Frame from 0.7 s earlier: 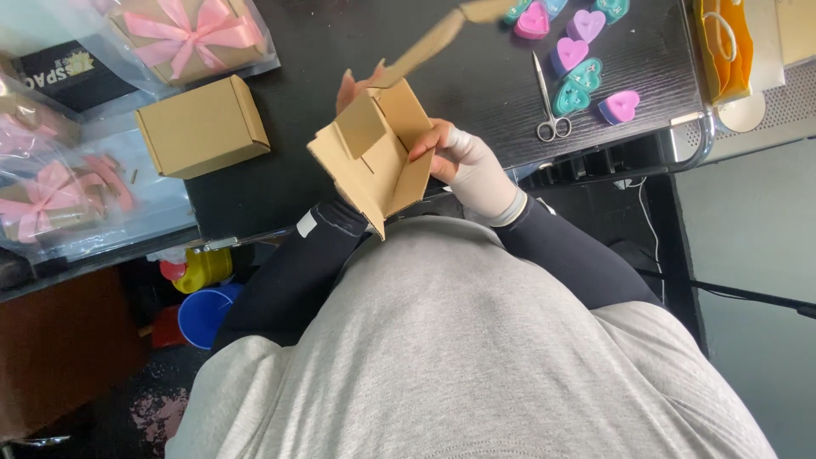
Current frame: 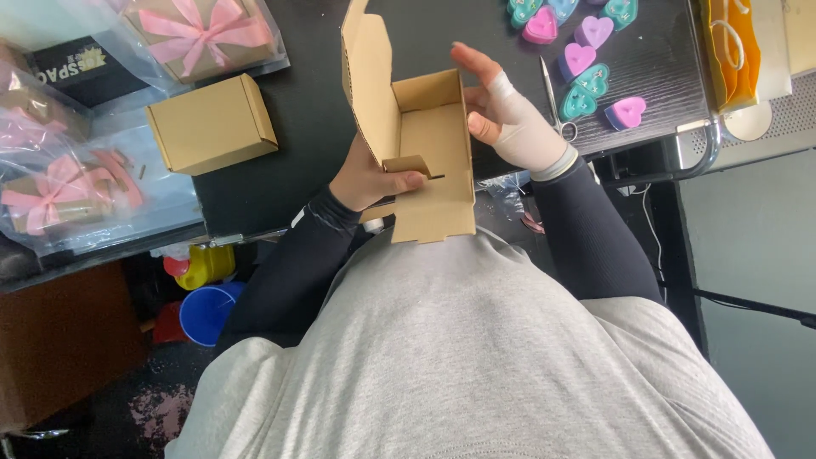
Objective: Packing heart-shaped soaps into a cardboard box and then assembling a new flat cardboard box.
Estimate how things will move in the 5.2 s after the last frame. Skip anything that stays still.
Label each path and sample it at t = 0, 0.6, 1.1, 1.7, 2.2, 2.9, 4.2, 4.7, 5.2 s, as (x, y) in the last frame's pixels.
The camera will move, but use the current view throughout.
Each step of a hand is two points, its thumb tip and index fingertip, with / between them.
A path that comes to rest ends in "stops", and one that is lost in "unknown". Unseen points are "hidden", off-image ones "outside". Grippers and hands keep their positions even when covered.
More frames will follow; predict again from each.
brown cardboard box with open lid: (421, 138) (448, 128) (424, 124) (431, 129) (435, 130) (433, 128) (454, 127) (434, 144) (434, 147)
left hand: (420, 183)/(415, 116) (428, 206)/(379, 63) (431, 199)/(363, 66) (454, 204)/(375, 86) (453, 168)/(374, 84) (456, 203)/(384, 96) (423, 198)/(345, 134) (379, 143)/(413, 74) (382, 156)/(407, 74)
right hand: (466, 133)/(454, 71) (453, 153)/(460, 104) (466, 175)/(438, 119) (435, 219)/(427, 177) (433, 221)/(414, 195) (446, 165)/(424, 110) (466, 112)/(482, 65) (451, 123)/(456, 84) (449, 126)/(445, 93)

